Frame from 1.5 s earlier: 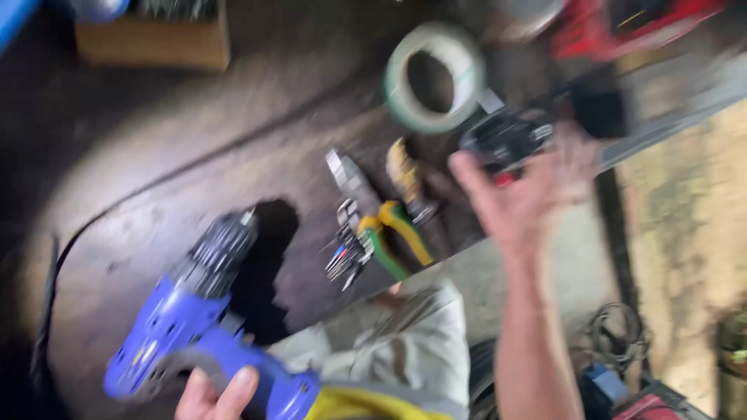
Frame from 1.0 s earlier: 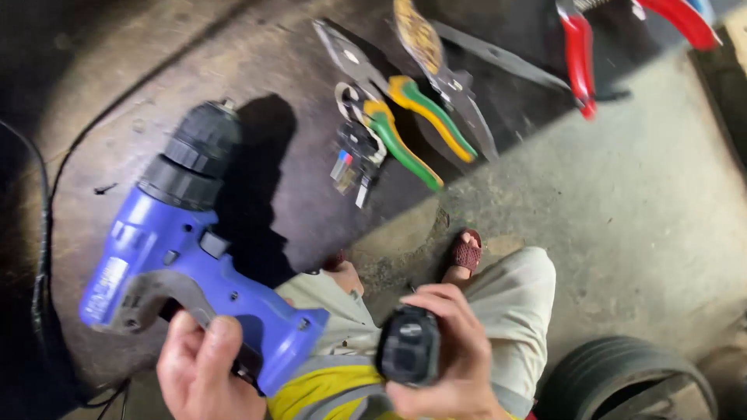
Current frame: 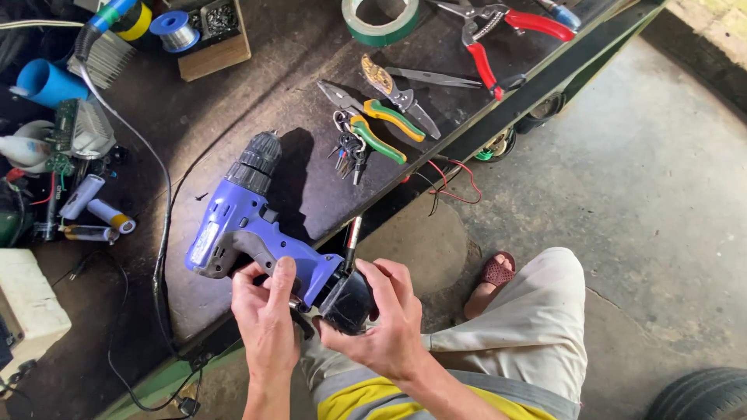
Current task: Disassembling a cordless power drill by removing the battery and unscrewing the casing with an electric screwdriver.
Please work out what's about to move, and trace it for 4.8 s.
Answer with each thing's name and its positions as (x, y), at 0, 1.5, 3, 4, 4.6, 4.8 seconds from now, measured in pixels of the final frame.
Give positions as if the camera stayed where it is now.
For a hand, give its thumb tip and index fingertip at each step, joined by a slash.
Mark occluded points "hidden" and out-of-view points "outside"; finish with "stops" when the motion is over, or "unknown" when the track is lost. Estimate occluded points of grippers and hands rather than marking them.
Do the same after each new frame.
blue cordless drill: (254, 228) (236, 230) (244, 226) (247, 230) (246, 230) (262, 229)
black drill battery pack: (347, 301) (336, 296) (339, 295) hidden hidden (332, 296)
left hand: (282, 262)/(265, 269) (319, 267)/(322, 260) (198, 208)/(182, 239) (230, 207)/(217, 197) (235, 207)/(220, 203) (237, 206)/(222, 205)
right hand: (325, 318)/(363, 263) (334, 297)/(326, 261) (317, 331)/(314, 272) (287, 355)/(289, 295) (285, 322)/(295, 292) (316, 352)/(319, 286)

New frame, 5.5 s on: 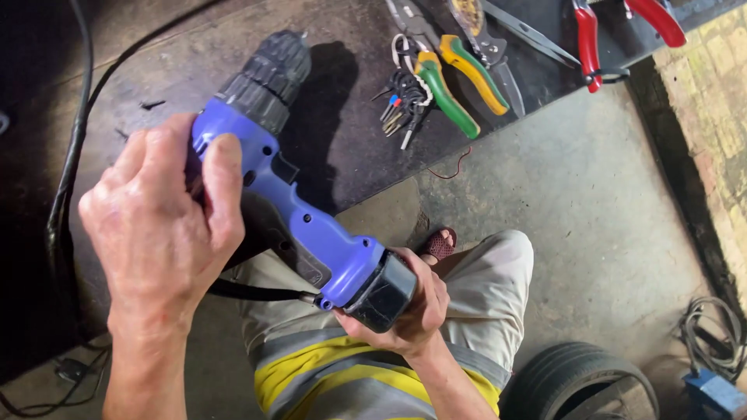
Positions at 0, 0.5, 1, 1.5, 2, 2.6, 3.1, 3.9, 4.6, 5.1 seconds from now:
blue cordless drill: (263, 187) (271, 188) (274, 180) (260, 179) (255, 178) (282, 215) (309, 295) (322, 363) (328, 367) (321, 374)
black drill battery pack: (383, 292) (390, 291) (399, 281) (386, 285) (391, 278) (398, 303) (430, 282) (443, 310) (451, 310) (443, 313)
left hand: (222, 141)/(197, 125) (207, 151)/(188, 119) (375, 307)/(361, 221) (385, 321)/(360, 219) (388, 314)/(361, 220) (276, 206)/(192, 117) (335, 304)/(289, 289) (328, 367)/(293, 342) (330, 374)/(290, 338) (322, 382)/(284, 346)
right hand: (341, 302)/(404, 260) (442, 284)/(366, 232) (440, 258)/(356, 237) (411, 254)/(351, 234) (420, 246)/(358, 240) (415, 280)/(374, 246) (331, 294)/(349, 240) (377, 349)/(355, 335) (380, 347)/(365, 321) (370, 356)/(355, 342)

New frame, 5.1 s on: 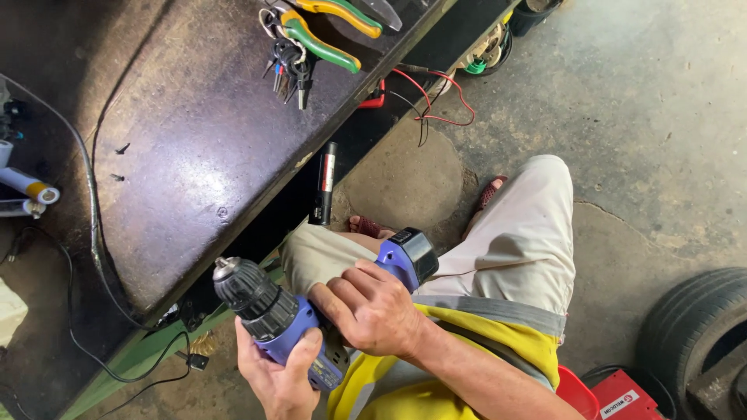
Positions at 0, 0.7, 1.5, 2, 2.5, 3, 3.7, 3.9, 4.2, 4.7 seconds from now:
left hand: (312, 333)/(277, 308) (317, 331)/(282, 320) (328, 325)/(284, 304) (325, 328)/(283, 319) (324, 330)/(285, 323) (326, 327)/(284, 311) (310, 327)/(289, 304) (308, 328)/(283, 299) (310, 329)/(275, 296) (307, 321)/(281, 300)

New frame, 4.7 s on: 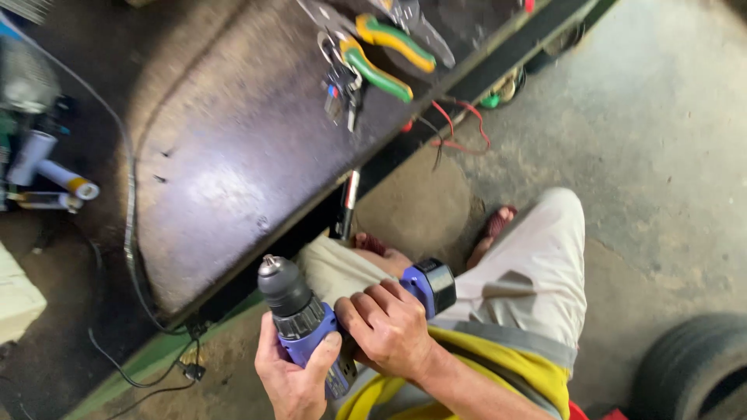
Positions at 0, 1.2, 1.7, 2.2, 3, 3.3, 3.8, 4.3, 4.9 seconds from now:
blue cordless drill: (317, 327) (265, 152) (243, 149) (247, 146) (245, 147) (227, 132) (222, 134) (231, 177) (231, 177)
black drill battery pack: (437, 285) (351, 249) (352, 235) (360, 229) (346, 238) (378, 261) (494, 179) outside outside
left hand: (332, 336)/(306, 313) (267, 185)/(258, 129) (325, 265)/(333, 184) (334, 271)/(325, 191) (322, 229)/(330, 184) (331, 238)/(321, 177) (328, 219)/(318, 183) (264, 287)/(240, 232) (153, 195)/(160, 197)
right hand: (347, 316)/(341, 307) (338, 254)/(344, 250) (334, 242)/(342, 236) (346, 221)/(363, 234) (317, 259)/(362, 211) (352, 288)/(394, 232) (480, 226)/(501, 144) outside outside

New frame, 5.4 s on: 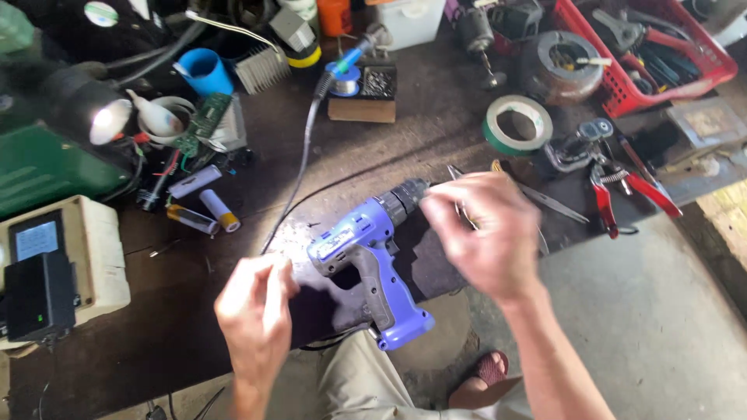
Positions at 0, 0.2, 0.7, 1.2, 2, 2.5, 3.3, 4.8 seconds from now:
blue cordless drill: (368, 251) (368, 251) (368, 251) (368, 251) (373, 279) (377, 251) (369, 216) (370, 202)
small black screw: (313, 224) (313, 224) hidden hidden hidden (447, 297) hidden hidden
left hand: (292, 266)/(294, 271) (334, 352)/(349, 355) (366, 375)/(373, 366) (385, 349)/(394, 352) (385, 342)/(391, 348) (393, 347)/(394, 337) (363, 311)/(363, 299) (354, 288)/(354, 281)
right hand: (441, 185)/(443, 180) (322, 216)/(318, 211) (322, 210)/(319, 210) (333, 208)/(339, 193) (320, 199)/(316, 196) (454, 303)/(450, 303) (412, 284)/(424, 295) (425, 288)/(425, 287)

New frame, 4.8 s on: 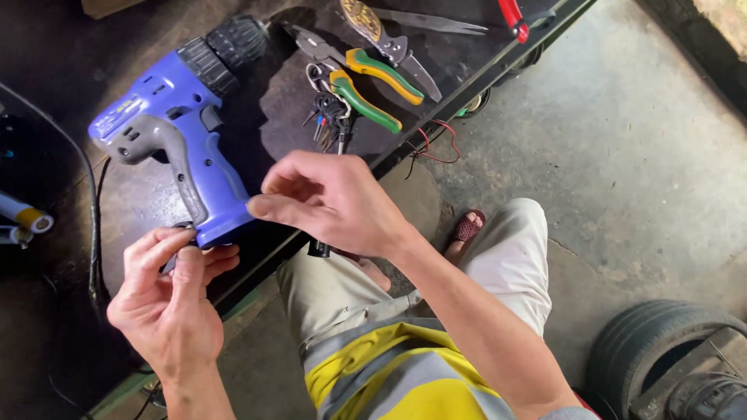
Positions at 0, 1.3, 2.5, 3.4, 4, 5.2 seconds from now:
blue cordless drill: (181, 128) (199, 135) (199, 135) (199, 135) (200, 133) (216, 137)
black and yellow electric screwdriver: hidden (647, 346) (250, 296) (112, 206) (64, 214) (112, 212)
left hand: (200, 246)/(200, 238) (284, 262)/(292, 256) (245, 215)/(271, 189) (230, 213)/(277, 195) (230, 228)/(244, 219) (253, 233)/(262, 220)
right hand: (259, 222)/(277, 214) outside/(666, 328) outside/(284, 262) (92, 304)/(123, 156) (27, 317)/(75, 158) (78, 306)/(136, 155)

